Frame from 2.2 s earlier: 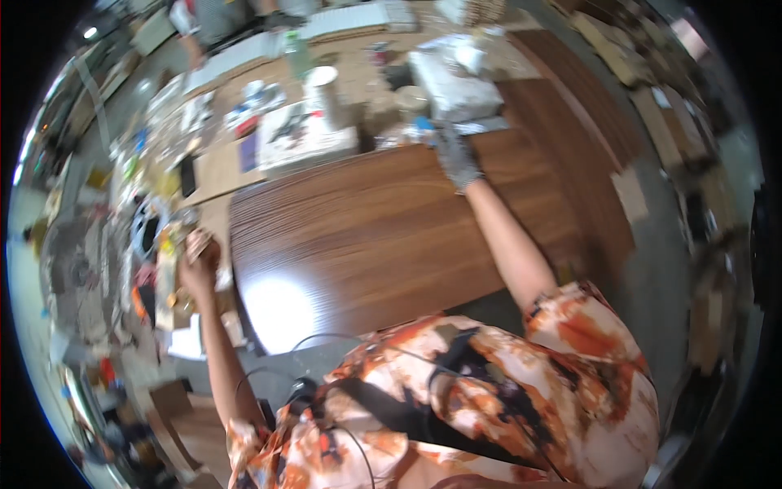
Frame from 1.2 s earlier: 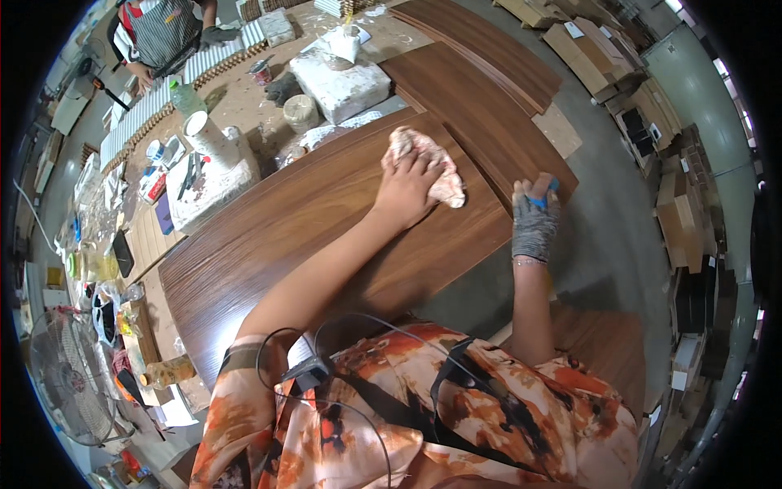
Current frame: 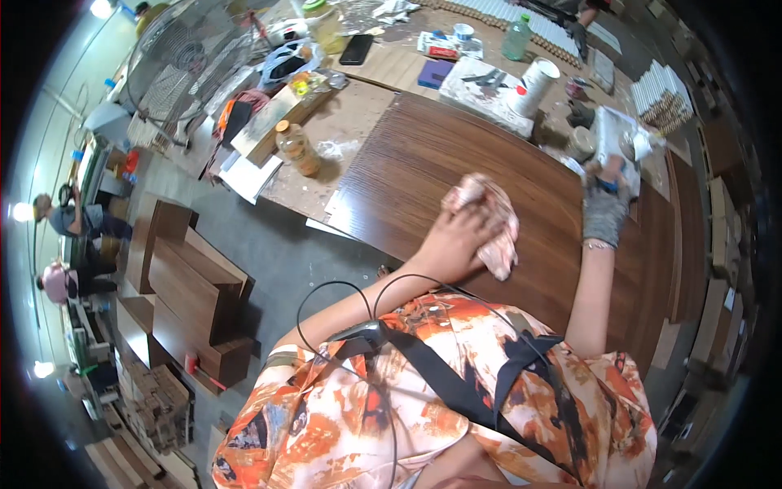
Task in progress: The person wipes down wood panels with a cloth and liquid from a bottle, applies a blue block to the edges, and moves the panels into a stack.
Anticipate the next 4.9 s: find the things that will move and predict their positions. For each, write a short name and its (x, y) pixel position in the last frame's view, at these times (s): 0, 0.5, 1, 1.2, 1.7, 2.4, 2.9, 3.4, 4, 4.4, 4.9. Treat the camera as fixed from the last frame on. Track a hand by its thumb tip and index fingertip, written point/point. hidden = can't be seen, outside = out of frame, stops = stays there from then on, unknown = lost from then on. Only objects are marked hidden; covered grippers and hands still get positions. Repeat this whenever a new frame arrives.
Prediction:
stained pinkish-white cloth: (491, 220) (394, 170) (410, 181) (409, 181) (409, 180) (413, 182) (410, 183) (407, 182) (404, 180) (408, 182) (423, 178)
small blue block: (608, 181) (475, 80) (419, 91) (408, 95) (417, 96) (493, 121) (523, 137) (520, 131) (504, 132) (578, 173) (617, 206)
left hand: (489, 256)/(500, 223) (404, 198)/(403, 163) (413, 212)/(419, 175) (410, 215)/(417, 176) (410, 215)/(420, 177) (409, 217)/(419, 178) (408, 216)/(417, 179) (400, 216)/(413, 179) (398, 212)/(411, 179) (400, 210)/(414, 179) (414, 207)/(430, 174)
right hand: (624, 183)/(613, 162) (482, 88)/(478, 86) (413, 96)/(424, 96) (411, 100)/(422, 96) (419, 99)/(433, 99) (488, 124)/(500, 131) (520, 138)/(531, 144) (515, 130)/(524, 136) (502, 131)/(514, 134) (571, 168)/(581, 173) (615, 204)/(620, 210)

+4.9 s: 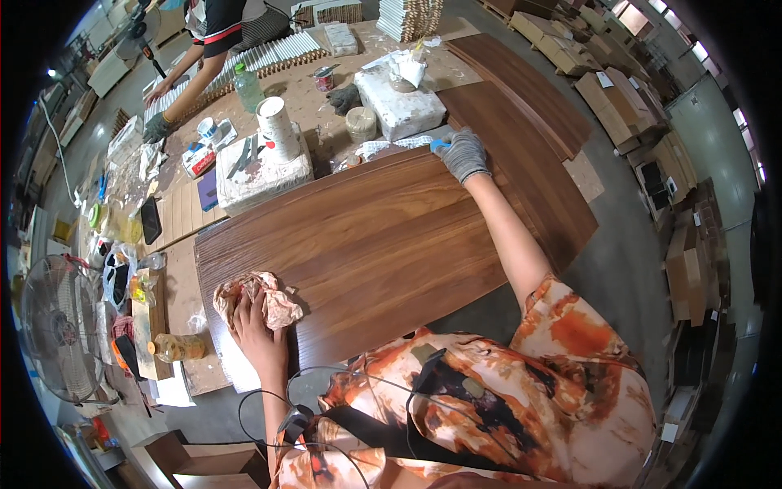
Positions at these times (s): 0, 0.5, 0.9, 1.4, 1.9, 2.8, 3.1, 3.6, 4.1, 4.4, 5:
stained pinkish-white cloth: (260, 300) (258, 302) (257, 299) (258, 303) (253, 335) (262, 328) (268, 323) (256, 329) (251, 323) (226, 295) (239, 300)
small blue block: (437, 145) (468, 141) (460, 141) (495, 156) (297, 153) (186, 221) (253, 161) (235, 193) stops
brown wood-grain panel: (360, 259) (360, 259) (360, 259) (374, 258) (309, 282) (316, 269) (325, 266) stops
left hand: (277, 324)/(261, 293) (274, 324)/(258, 295) (273, 321)/(257, 295) (275, 325)/(256, 302) (277, 341)/(259, 316) (285, 346)/(270, 319) (290, 346)/(272, 317) (264, 356)/(244, 333) (262, 368)/(252, 350) (178, 372)/(174, 361) (189, 342)/(168, 348)
right hand: (434, 146)/(444, 145) (465, 144)/(475, 138) (456, 145)/(464, 139) (485, 156)/(494, 162) (319, 157)/(308, 143) (192, 219)/(192, 204) (252, 173)/(254, 152) (237, 297)/(220, 266) (267, 343)/(237, 316) (231, 300)/(214, 282) (252, 304)/(223, 297)

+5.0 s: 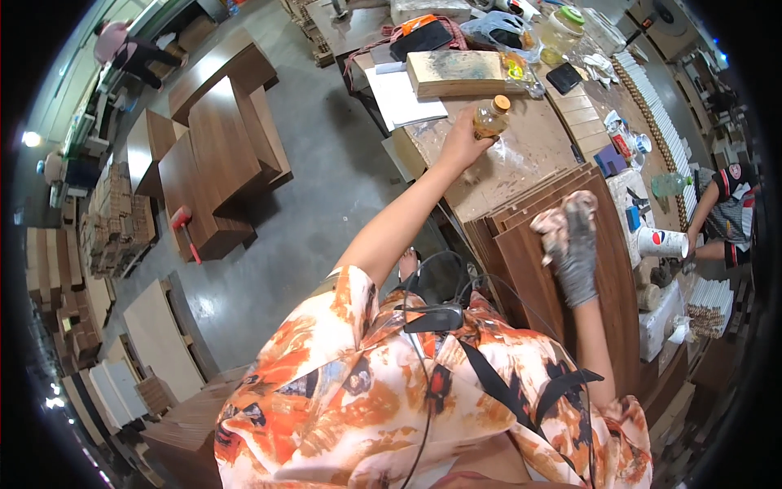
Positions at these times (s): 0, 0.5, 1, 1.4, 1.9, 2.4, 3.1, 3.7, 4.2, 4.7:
stained pinkish-white cloth: (562, 222) (585, 233) (604, 251) (592, 253) (652, 264) (634, 257) (638, 243) (589, 244) (539, 212) (589, 171)
orange-capped bottle of amber liquid: (490, 119) (537, 217) (561, 287) (576, 285) (627, 273) (609, 275) (616, 241) (464, 125) (469, 135) (469, 135)
brown wood-grain panel: (568, 293) (568, 293) (568, 293) (568, 293) (568, 293) (568, 293) (568, 293) (568, 293) (583, 304) (579, 310)
left hand: (496, 140)/(481, 107) (526, 251)/(524, 185) (545, 306)/(561, 249) (558, 301)/(550, 276) (592, 284)/(616, 248) (591, 291)/(612, 249) (581, 247)/(625, 205) (471, 144)/(454, 107) (497, 252)/(474, 245) (499, 250)/(479, 249)
right hand: (556, 235)/(566, 206) (596, 216)/(584, 196) (629, 263)/(629, 226) (600, 241)/(582, 228) (633, 267)/(660, 255) (640, 249)/(644, 230) (648, 261)/(652, 240) (610, 231)/(594, 220) (530, 229)/(534, 209) (592, 172)/(595, 168)

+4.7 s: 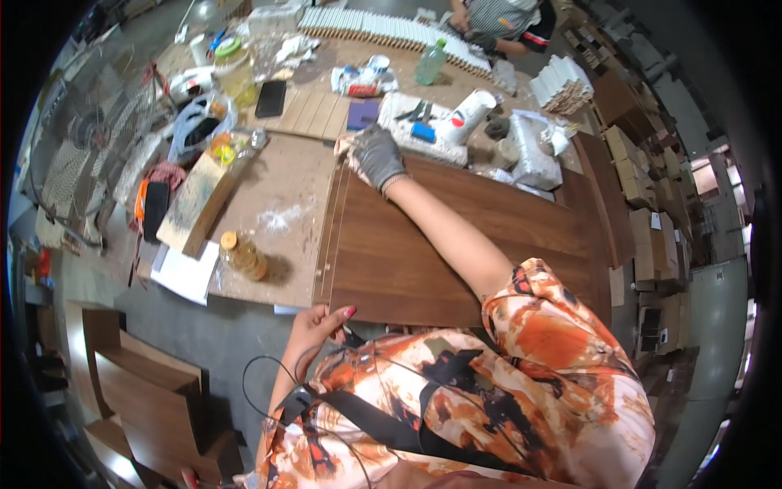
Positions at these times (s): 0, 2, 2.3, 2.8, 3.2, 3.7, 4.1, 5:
stained pinkish-white cloth: (354, 152) (531, 205) (492, 193) (378, 163) (540, 198) (540, 198) (580, 220) (543, 206)
left hand: (348, 310)/(337, 324) (399, 261)/(380, 226) (395, 260)/(366, 228) (397, 256)/(367, 223) (392, 260)/(361, 226) (387, 255)/(357, 219) (369, 250)/(328, 224) (310, 296)/(295, 285)
right hand: (357, 150)/(356, 143) (526, 195)/(526, 185) (491, 200)/(485, 184) (382, 168)/(377, 144) (534, 189)/(524, 185) (552, 200)/(539, 187) (581, 213)/(578, 215) (547, 199)/(538, 191)

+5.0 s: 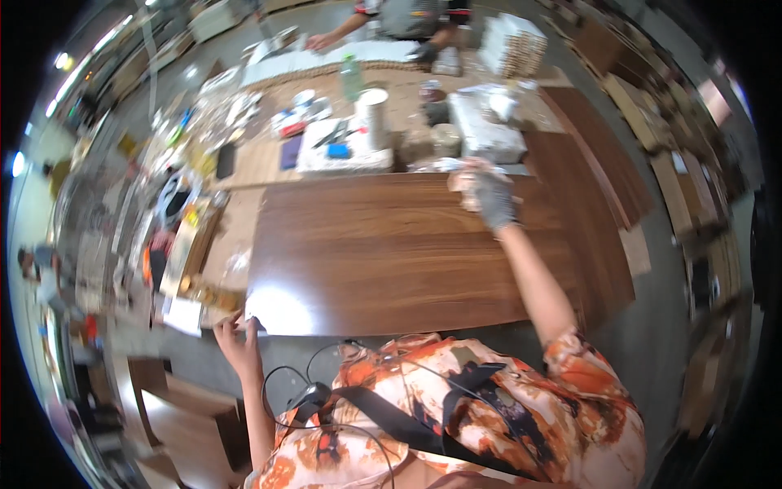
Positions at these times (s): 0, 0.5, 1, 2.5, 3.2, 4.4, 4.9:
stained pinkish-white cloth: (472, 180) (334, 189) (270, 274) (543, 270) (522, 177) (339, 195) (264, 259)
brown wood-grain panel: (409, 254) (398, 250) (391, 240) (415, 246) (411, 251) (367, 256) (359, 253)
left hand: (252, 321)/(241, 313) (261, 330)/(267, 330) (260, 330)/(269, 331) (388, 264)/(378, 233) (399, 266)/(386, 234) (300, 321)/(265, 304) (307, 316)/(265, 297)
right hand: (470, 171)/(462, 166) (333, 194)/(327, 188) (284, 287)/(270, 273) (538, 280)/(540, 269) (520, 169)/(514, 172) (359, 192)/(329, 172) (273, 273)/(258, 253)

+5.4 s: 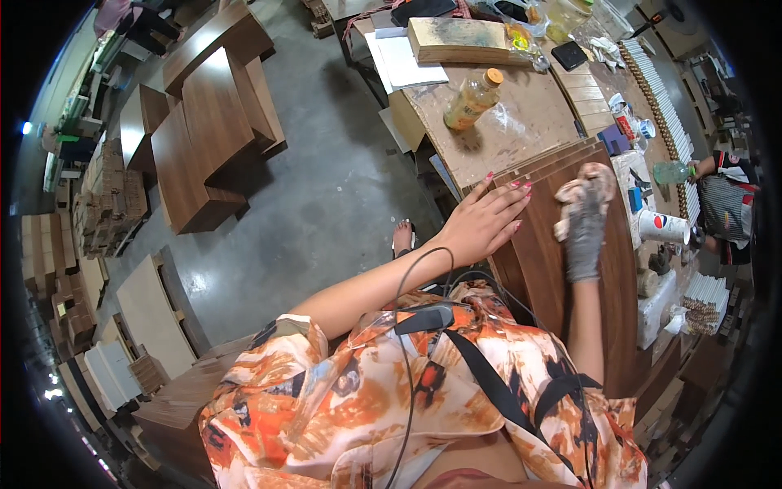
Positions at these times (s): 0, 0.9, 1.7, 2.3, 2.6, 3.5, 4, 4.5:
stained pinkish-white cloth: (582, 196) (552, 219) (609, 178) (608, 213) (627, 327) (600, 296) (600, 372) (554, 420)
brown wood-grain panel: (574, 275) (576, 276) (571, 277) (545, 260) (545, 260) (545, 260) (545, 260) (551, 268)
left hand: (517, 227)/(526, 197) (512, 213)/(517, 192) (514, 207)/(522, 199) (501, 277)/(559, 259) (500, 271)/(559, 239) (554, 302)/(585, 269) (562, 291)/(585, 254) (509, 302)/(567, 278)
right hand: (571, 207)/(582, 186) (546, 227)/(569, 196) (612, 172)/(620, 157) (609, 215)/(622, 209) (632, 312)/(636, 314) (593, 299)/(612, 291) (598, 369)/(611, 367) (551, 422)/(561, 420)

